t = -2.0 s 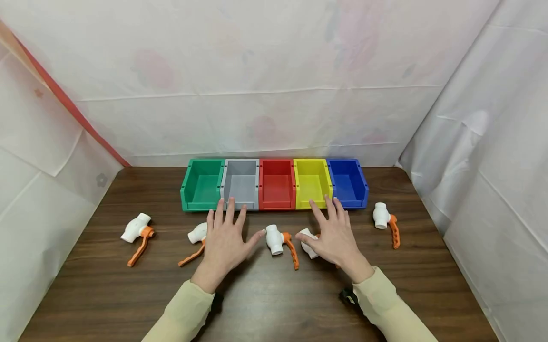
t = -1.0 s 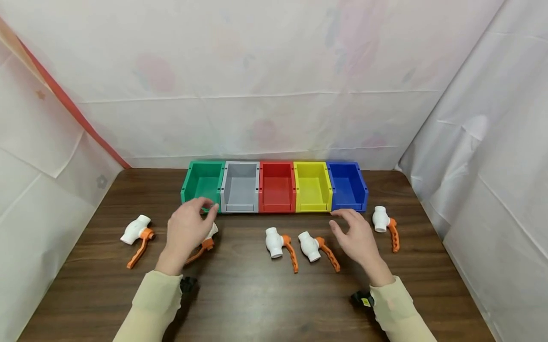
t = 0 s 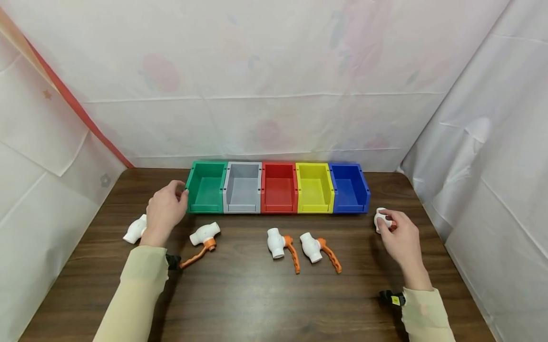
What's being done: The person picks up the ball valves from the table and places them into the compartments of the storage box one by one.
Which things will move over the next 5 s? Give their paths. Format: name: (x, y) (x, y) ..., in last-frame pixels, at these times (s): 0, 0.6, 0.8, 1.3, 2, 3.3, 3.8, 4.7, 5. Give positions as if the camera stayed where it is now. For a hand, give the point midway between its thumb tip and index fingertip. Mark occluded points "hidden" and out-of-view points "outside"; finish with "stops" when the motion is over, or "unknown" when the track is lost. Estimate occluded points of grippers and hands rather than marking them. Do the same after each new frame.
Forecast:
white ball valve with orange handle: (382, 220) (382, 220) (382, 220) (383, 222) (383, 223) (383, 222) (388, 218) (382, 206) (381, 202)
right hand: (374, 216) (387, 217) (384, 218) (376, 221) (373, 221) (375, 222) (381, 219) (376, 205) (374, 201)

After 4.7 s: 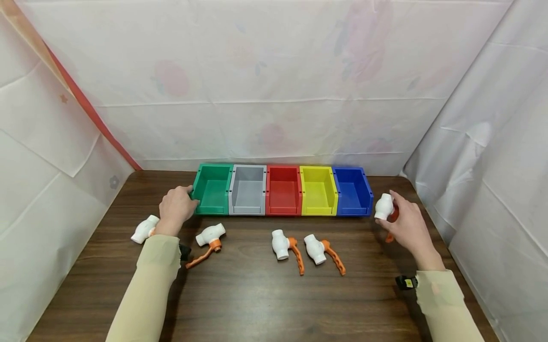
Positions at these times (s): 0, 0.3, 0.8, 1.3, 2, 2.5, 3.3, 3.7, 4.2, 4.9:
white ball valve with orange handle: (385, 207) (384, 203) (378, 198) (374, 193) (370, 189) (368, 181) (353, 178) (350, 179) stops
right hand: (380, 207) (378, 203) (372, 198) (367, 195) (363, 190) (363, 181) (345, 181) (342, 183) (341, 185) (338, 186)

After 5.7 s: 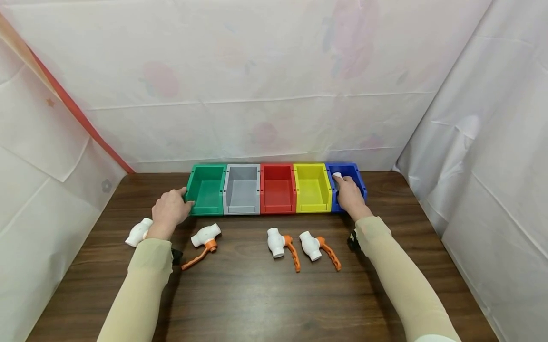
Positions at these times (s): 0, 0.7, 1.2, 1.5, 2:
right hand: (331, 182) (332, 185) (332, 182) (329, 179) (320, 192)

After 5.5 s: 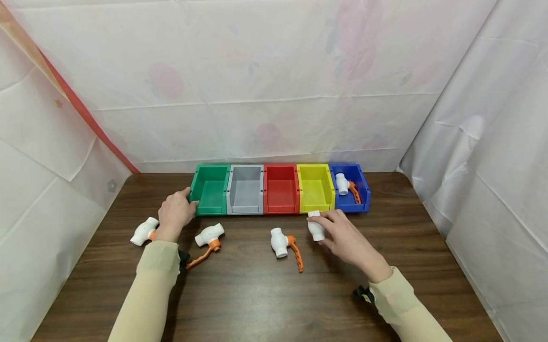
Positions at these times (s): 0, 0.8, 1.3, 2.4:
white ball valve with orange handle: (316, 227) (319, 206) (320, 193) (316, 178)
right hand: (307, 233) (309, 211) (310, 197) (306, 180)

